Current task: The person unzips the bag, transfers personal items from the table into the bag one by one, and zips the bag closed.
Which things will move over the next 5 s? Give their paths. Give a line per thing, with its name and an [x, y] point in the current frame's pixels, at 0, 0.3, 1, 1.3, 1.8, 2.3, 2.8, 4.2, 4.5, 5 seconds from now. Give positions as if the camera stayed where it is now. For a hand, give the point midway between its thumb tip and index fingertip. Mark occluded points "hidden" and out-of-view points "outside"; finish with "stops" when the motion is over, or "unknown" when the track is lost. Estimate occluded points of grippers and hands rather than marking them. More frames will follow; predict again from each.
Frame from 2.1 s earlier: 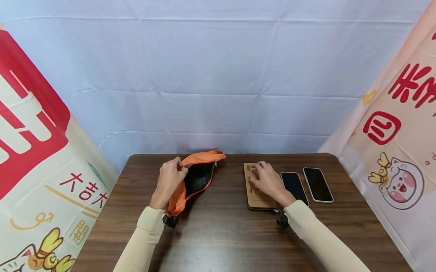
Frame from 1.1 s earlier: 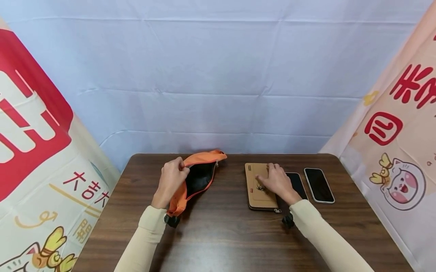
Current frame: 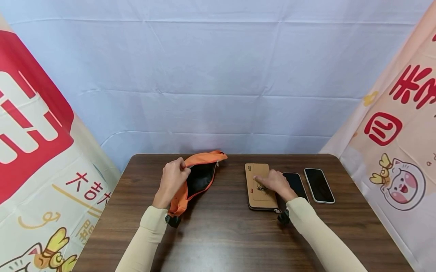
tan zip wallet: [261, 187] [261, 187] [260, 186] [260, 185] [259, 185] [257, 183] [257, 182] [256, 181] stops
right hand: [266, 181] [266, 181] [271, 173] [271, 172] [269, 171] [263, 172] [263, 171] [262, 169] stops

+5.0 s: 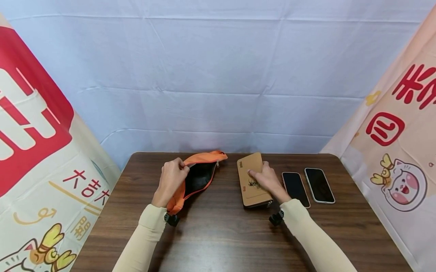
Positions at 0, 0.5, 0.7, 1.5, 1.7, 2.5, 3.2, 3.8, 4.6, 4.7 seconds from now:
tan zip wallet: [253, 180] [251, 180] [250, 181] [247, 181] [246, 181] [242, 182] [238, 183] [234, 185] [226, 186] [226, 186]
right hand: [259, 168] [257, 168] [255, 168] [253, 168] [252, 168] [248, 168] [243, 170] [239, 170] [231, 172] [230, 172]

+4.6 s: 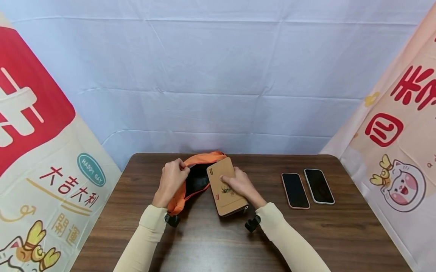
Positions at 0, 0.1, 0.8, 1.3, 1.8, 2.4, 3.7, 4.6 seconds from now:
tan zip wallet: [226, 187] [225, 187] [221, 187] [218, 187] [216, 185] [212, 183] [208, 180] [207, 179]
right hand: [231, 172] [230, 172] [225, 172] [224, 173] [223, 173] [222, 172] [220, 170] [222, 168]

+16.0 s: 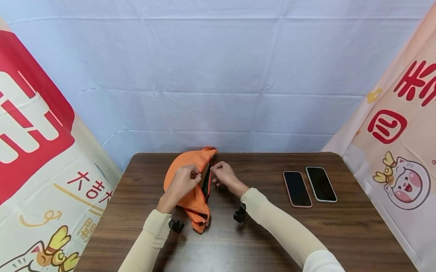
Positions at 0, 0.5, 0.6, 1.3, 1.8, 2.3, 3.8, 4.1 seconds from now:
right hand: [218, 169] [223, 165] [223, 165] [230, 162] [236, 159] [240, 158] [254, 155] [257, 155]

